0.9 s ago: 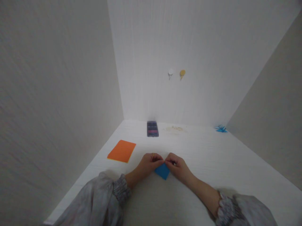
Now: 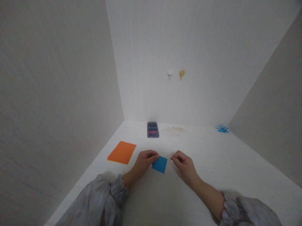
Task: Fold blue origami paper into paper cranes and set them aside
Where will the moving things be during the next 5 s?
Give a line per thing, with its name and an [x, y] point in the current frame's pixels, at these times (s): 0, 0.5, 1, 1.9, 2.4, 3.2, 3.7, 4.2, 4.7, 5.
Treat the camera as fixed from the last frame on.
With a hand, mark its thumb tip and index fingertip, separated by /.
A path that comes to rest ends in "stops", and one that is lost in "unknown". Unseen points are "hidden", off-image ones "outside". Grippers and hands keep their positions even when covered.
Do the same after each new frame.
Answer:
folded blue origami paper: [160, 164] [165, 167] [166, 164] [174, 163] [164, 159] [165, 163] [166, 165] [164, 156] [165, 165] [165, 165]
left hand: [160, 156]/[159, 158] [163, 161]/[163, 161] [162, 161]/[162, 162] [162, 161]/[162, 162] [161, 157]/[160, 158] [163, 163]/[160, 158] [162, 163]/[159, 159] [162, 166]/[163, 160] [160, 166]/[164, 165] [161, 168]/[166, 162]
right hand: [172, 157]/[172, 161] [168, 160]/[169, 165] [170, 157]/[169, 162] [174, 153]/[174, 155] [169, 157]/[168, 158] [169, 161]/[167, 154] [167, 163]/[169, 160] [169, 162]/[167, 162] [174, 168]/[165, 167] [176, 167]/[165, 166]

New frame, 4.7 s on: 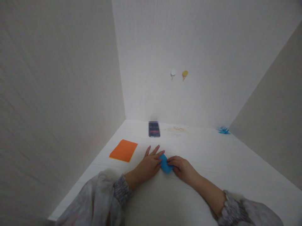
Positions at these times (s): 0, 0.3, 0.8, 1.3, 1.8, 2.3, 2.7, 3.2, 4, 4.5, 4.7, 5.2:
left hand: [161, 165]/[165, 164] [162, 168]/[167, 161] [165, 175]/[168, 161] [165, 177]/[167, 165] [164, 181]/[167, 170] [162, 181]/[164, 172] [162, 180]/[164, 173] [162, 179]/[166, 172] [161, 176]/[165, 175] [162, 176]/[166, 173] [162, 177]/[168, 169] [163, 178]/[169, 172]
right hand: [175, 168]/[166, 166] [177, 167]/[166, 165] [174, 179]/[168, 168] [174, 171]/[168, 169] [170, 161]/[172, 165] [169, 159]/[170, 162] stops

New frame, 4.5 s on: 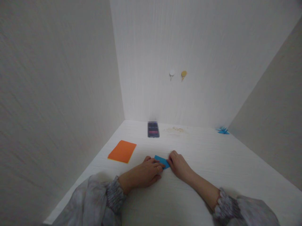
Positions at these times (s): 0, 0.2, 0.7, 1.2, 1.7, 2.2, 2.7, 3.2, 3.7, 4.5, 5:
right hand: [169, 159]/[169, 161] [169, 160]/[169, 161] [168, 159]/[169, 161] [168, 159]/[169, 161] [176, 163]/[175, 161] [177, 170]/[172, 166] [175, 174]/[170, 163] [175, 173]/[170, 163] [176, 173]/[171, 162] [176, 172]/[170, 164] [178, 166]/[174, 165]

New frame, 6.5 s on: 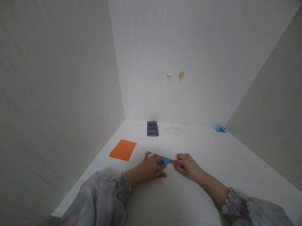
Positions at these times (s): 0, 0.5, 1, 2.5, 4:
left hand: [167, 176]/[168, 167] [163, 172]/[165, 171] [163, 172]/[164, 170] [159, 165]/[162, 154] [162, 155]/[157, 146]
right hand: [175, 165]/[170, 162] [175, 164]/[170, 161] [176, 162]/[173, 163] [168, 163]/[165, 162] [165, 158]/[165, 159]

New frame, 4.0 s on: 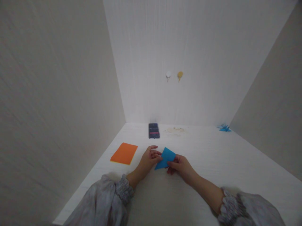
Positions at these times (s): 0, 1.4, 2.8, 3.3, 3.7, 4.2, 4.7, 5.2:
folded blue origami paper: [166, 158] [163, 170] [164, 169] stops
left hand: [164, 159]/[158, 149] [160, 173]/[164, 169] [163, 172]/[164, 170] [162, 171]/[164, 170] [163, 174]/[166, 170] [165, 174]/[166, 171] [165, 174]/[166, 170] [164, 175]/[165, 173]
right hand: [167, 162]/[167, 163] [168, 176]/[163, 173] [166, 166]/[166, 165] [166, 166]/[167, 165] [166, 165]/[167, 166] [171, 170]/[169, 170] [170, 165]/[171, 168] [168, 163]/[169, 167]

